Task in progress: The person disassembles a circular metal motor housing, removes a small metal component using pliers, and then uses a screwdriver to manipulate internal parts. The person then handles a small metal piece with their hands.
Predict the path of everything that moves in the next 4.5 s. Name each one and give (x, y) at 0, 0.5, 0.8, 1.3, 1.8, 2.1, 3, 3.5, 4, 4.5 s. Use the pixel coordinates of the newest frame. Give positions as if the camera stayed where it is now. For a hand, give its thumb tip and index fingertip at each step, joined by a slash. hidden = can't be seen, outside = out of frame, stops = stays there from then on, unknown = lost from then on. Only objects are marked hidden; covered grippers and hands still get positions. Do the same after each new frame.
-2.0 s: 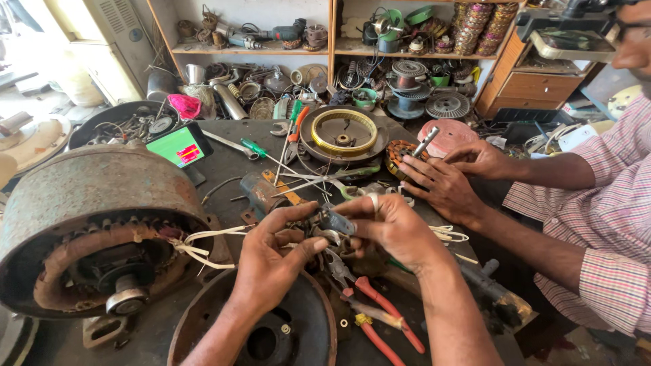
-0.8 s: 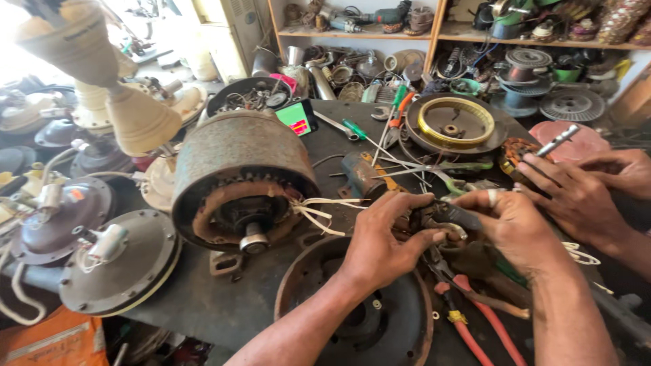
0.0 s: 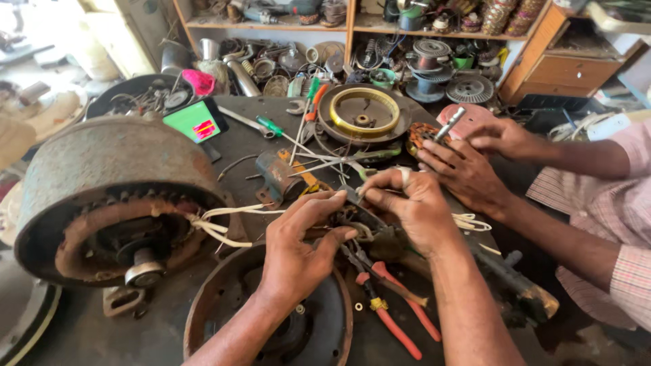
dark round switch plate with metal contacts: (351, 211) (344, 208) (337, 200) (345, 208) (334, 210) (342, 206) (349, 206) (326, 199) (318, 205) (337, 206)
left hand: (345, 229)/(340, 196) (337, 224)/(337, 194) (336, 214)/(324, 175) (340, 223)/(334, 187) (338, 221)/(331, 184) (340, 220)/(326, 183) (343, 220)/(335, 183) (329, 205)/(310, 179) (330, 205)/(315, 180) (334, 224)/(334, 188)
right hand: (367, 192)/(363, 191) (353, 206)/(349, 204) (363, 190)/(353, 187) (358, 185)/(355, 183) (351, 197)/(344, 196) (364, 182)/(356, 185) (364, 178)/(358, 184) (360, 193)/(357, 179) (339, 199)/(341, 185) (360, 183)/(357, 193)

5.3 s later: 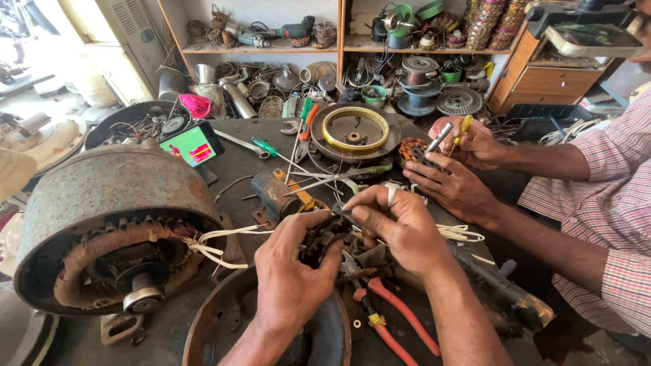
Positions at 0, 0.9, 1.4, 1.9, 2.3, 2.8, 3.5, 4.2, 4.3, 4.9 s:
dark round switch plate with metal contacts: (328, 232) (322, 242) (323, 240) (316, 236) (314, 234) (309, 239) (285, 288) outside outside outside
left hand: (336, 242)/(322, 216) (332, 243)/(321, 226) (330, 246)/(320, 225) (326, 249)/(316, 227) (320, 245)/(314, 225) (314, 242)/(309, 221) (288, 295)/(294, 279) (300, 358)/(310, 339) (306, 357)/(316, 339) (305, 356)/(319, 340)
right hand: (354, 213)/(347, 211) (337, 233)/(343, 215) (336, 230)/(340, 220) (354, 216)/(340, 230) (340, 231)/(332, 230) (329, 240)/(334, 225) (328, 283)/(320, 269) (355, 352)/(340, 336) (353, 352)/(340, 338) (356, 350)/(339, 358)

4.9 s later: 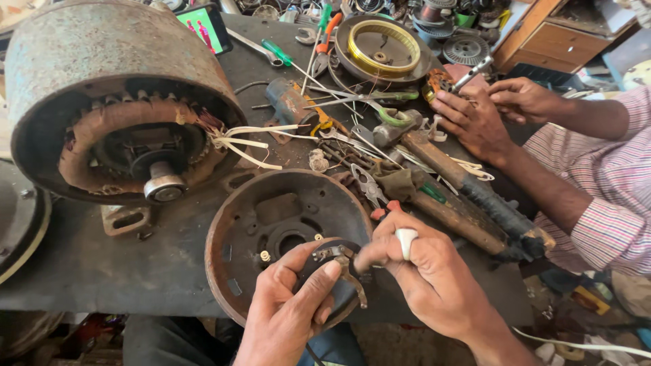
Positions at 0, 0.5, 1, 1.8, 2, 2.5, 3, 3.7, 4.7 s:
dark round switch plate with metal contacts: (338, 277) (342, 271) (340, 265) (356, 289) (358, 288) (335, 284) (363, 292) (350, 284) (354, 281)
left hand: (334, 261)/(341, 251) (344, 272)/(344, 242) (343, 271)/(340, 240) (354, 274)/(354, 262) (350, 274)/(350, 268) (336, 276)/(331, 256) (347, 286)/(365, 267) (337, 285)/(343, 261) (356, 295)/(352, 297)
right hand: (385, 261)/(369, 265) (378, 244)/(378, 239) (369, 261)/(383, 243) (379, 274)/(391, 231) (375, 270)/(391, 236) (374, 291)/(372, 285) (393, 297)/(378, 293) (392, 322)/(373, 308) (379, 288)/(372, 283)

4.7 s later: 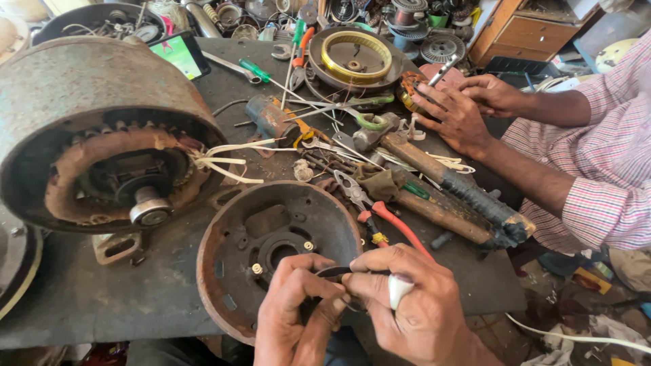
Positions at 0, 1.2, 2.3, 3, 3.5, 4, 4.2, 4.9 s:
dark round switch plate with metal contacts: (336, 281) (338, 291) (335, 272) (341, 280) (335, 287) (336, 284) (339, 279) (319, 275)
red-handled pliers: (375, 217) (375, 217) (375, 217) (375, 217) (375, 217) (375, 217) (375, 217) (349, 190)
left hand: (341, 295)/(336, 297) (325, 271)/(322, 271) (323, 262)/(323, 251) (321, 268)/(326, 260) (320, 264)/(323, 258) (323, 266)/(324, 260) (319, 265)/(319, 260) (309, 271)/(299, 262)
right hand: (360, 285)/(350, 281) (351, 290)/(346, 278) (343, 272)/(341, 253) (354, 258)/(353, 251) (352, 258)/(349, 255) (353, 256)/(350, 249) (384, 232)/(376, 221) (359, 235)/(352, 201)

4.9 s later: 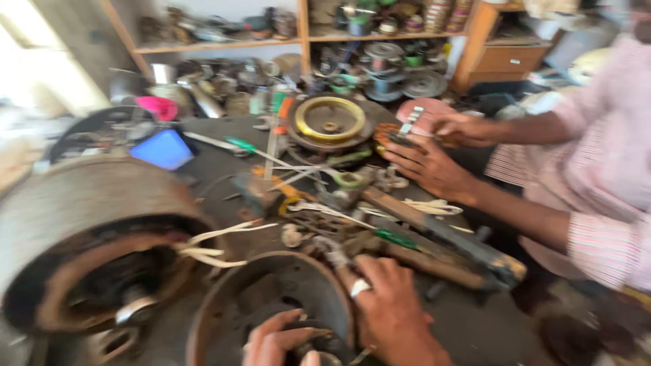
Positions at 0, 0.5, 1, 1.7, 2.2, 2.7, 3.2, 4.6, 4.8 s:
dark round switch plate with metal contacts: (323, 350) (325, 358) (322, 362) (325, 359) (328, 365) (326, 363) (334, 355) (361, 350) outside
red-handled pliers: (338, 260) (374, 290) (382, 301) stops
left hand: (314, 346)/(302, 338) (314, 358)/(299, 360) outside (319, 360)/(311, 359) (316, 354)/(311, 351) (323, 365)/(323, 357) (336, 359)/(316, 323) outside outside
right hand: (357, 301)/(344, 268) (386, 327)/(383, 298) (368, 359)/(367, 337) (342, 341)/(342, 336) outside/(336, 345) (340, 352)/(337, 340) (362, 339)/(356, 321) (380, 352)/(377, 349) outside

